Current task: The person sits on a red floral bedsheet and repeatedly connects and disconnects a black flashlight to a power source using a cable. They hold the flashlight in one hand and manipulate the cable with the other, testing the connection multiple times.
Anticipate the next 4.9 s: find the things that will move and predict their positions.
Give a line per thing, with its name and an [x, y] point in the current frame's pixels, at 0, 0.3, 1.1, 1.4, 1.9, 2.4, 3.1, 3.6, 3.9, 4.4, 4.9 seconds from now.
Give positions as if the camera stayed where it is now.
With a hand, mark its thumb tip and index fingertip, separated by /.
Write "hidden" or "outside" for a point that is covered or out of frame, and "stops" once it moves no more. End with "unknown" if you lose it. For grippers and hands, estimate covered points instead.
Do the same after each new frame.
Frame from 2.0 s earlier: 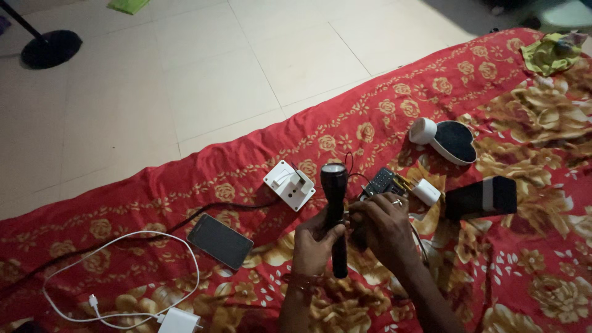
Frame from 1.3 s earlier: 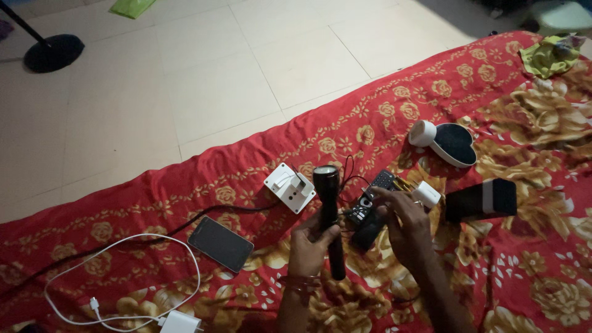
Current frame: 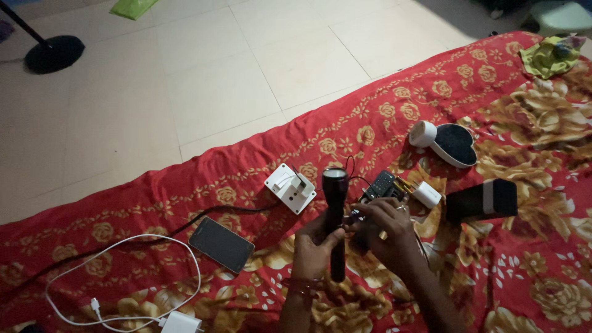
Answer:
black flashlight: [336, 219] [337, 220] [318, 211] [334, 213] [339, 214] [342, 217] [340, 218] stops
left hand: [342, 231]/[340, 213] [337, 228]/[336, 213] [325, 217]/[324, 204] [343, 223]/[340, 204] [347, 226]/[343, 206] [350, 229]/[349, 211] [350, 227]/[346, 209] [345, 225]/[343, 209] stops
right hand: [362, 228]/[356, 205] [366, 222]/[365, 213] [386, 205]/[382, 192] [374, 209]/[371, 202] [371, 212]/[365, 205] [368, 217]/[366, 211] [366, 217]/[363, 207] [385, 209]/[381, 191] [395, 202]/[386, 186] [391, 203]/[384, 188] [375, 214]/[373, 194]

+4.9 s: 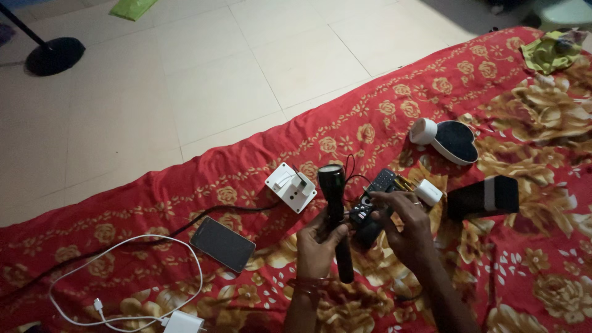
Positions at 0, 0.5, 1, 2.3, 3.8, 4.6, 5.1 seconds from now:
left hand: [346, 226]/[341, 208] [351, 231]/[345, 207] [351, 230]/[345, 206] [348, 226]/[347, 210] [350, 235]/[351, 225] [343, 229]/[343, 220] [341, 228]/[337, 214]
right hand: [374, 214]/[372, 194] [365, 221]/[363, 206] [366, 218]/[364, 211] [374, 212]/[372, 207] [370, 221]/[370, 218] [375, 215]/[375, 196] [427, 197]/[424, 184]

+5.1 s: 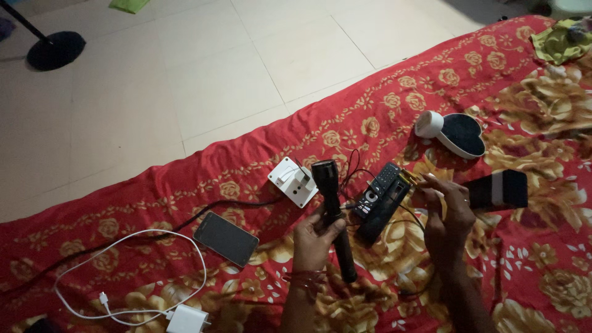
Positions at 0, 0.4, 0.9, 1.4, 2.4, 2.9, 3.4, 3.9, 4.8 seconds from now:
black flashlight: [334, 215] [335, 215] [336, 215] [337, 215] [308, 212] [275, 206] [339, 213] [341, 214] [342, 219]
left hand: [343, 221]/[338, 207] [343, 222]/[338, 205] [344, 222]/[337, 203] [346, 222]/[341, 204] [313, 212]/[313, 205] [280, 207]/[279, 198] [339, 217]/[338, 198] [346, 221]/[340, 196] [349, 227]/[351, 214]
right hand: [431, 191]/[427, 178] [423, 193]/[421, 180] [414, 195]/[414, 181] [380, 209]/[378, 190] [406, 196]/[398, 189] [414, 192]/[403, 178] [373, 207]/[372, 202] [373, 208]/[372, 204] [375, 214]/[371, 210]

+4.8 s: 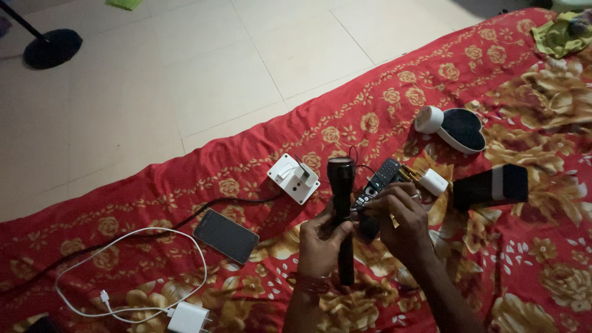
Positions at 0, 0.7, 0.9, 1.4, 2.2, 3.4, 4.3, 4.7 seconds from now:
black flashlight: [343, 215] [343, 214] [343, 215] [339, 213] [329, 210] [335, 210] [268, 201] [325, 209]
left hand: [351, 223]/[352, 210] [351, 223]/[353, 211] [351, 224]/[350, 207] [348, 220]/[347, 206] [336, 214]/[327, 193] [343, 217]/[331, 194] [273, 204]/[266, 190] [331, 215]/[329, 204]
right hand: [377, 210]/[373, 206] [373, 208]/[372, 205] [377, 207]/[372, 203] [371, 208]/[367, 201] [432, 186]/[432, 174] [395, 198]/[396, 181] [434, 182]/[431, 174] [385, 198]/[380, 190]

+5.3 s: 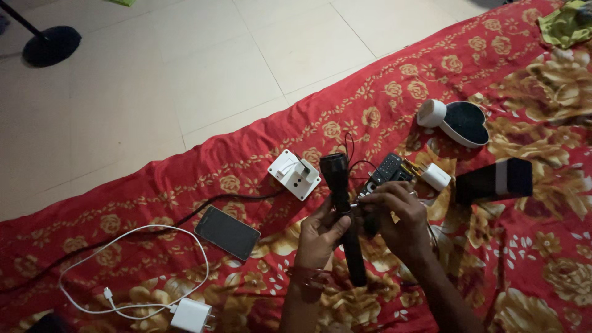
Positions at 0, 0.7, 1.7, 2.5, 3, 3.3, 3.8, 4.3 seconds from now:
black flashlight: [343, 212] [343, 214] [341, 213] [329, 208] [330, 209] [333, 209] [344, 213] [275, 200]
left hand: [348, 218]/[343, 192] [353, 223]/[351, 205] [350, 222]/[350, 206] [335, 213]/[323, 187] [337, 213]/[324, 187] [340, 214]/[334, 196] [351, 221]/[343, 194] [279, 203]/[277, 189]
right hand: [373, 207]/[365, 196] [367, 213]/[364, 203] [365, 207]/[359, 199] [430, 182]/[426, 167] [420, 186]/[418, 169] [405, 194]/[403, 172] [366, 208]/[361, 197] [409, 187]/[405, 177]

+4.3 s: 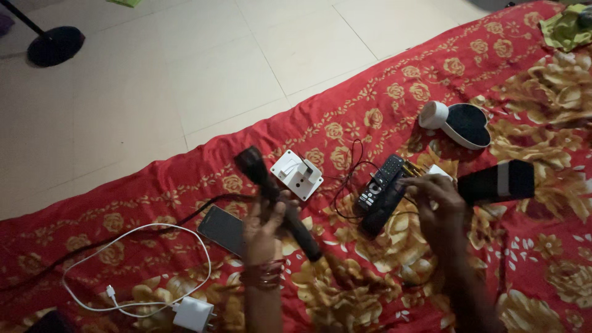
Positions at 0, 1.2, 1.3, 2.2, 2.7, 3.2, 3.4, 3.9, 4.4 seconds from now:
black flashlight: [278, 201] [342, 214] [343, 214] [343, 217] [340, 215] [333, 212] stops
left hand: [281, 203]/[279, 190] [349, 223]/[342, 197] [351, 223]/[344, 197] [350, 227]/[348, 208] [347, 224]/[347, 214] [340, 218]/[332, 197] [341, 218]/[331, 193] stops
right hand: [410, 188]/[405, 178] [374, 209]/[374, 203] [374, 210]/[374, 205] [373, 212]/[375, 208] [369, 210]/[369, 207] [412, 191]/[411, 173] [431, 185]/[428, 171] [421, 187]/[418, 173] [407, 195]/[405, 178]

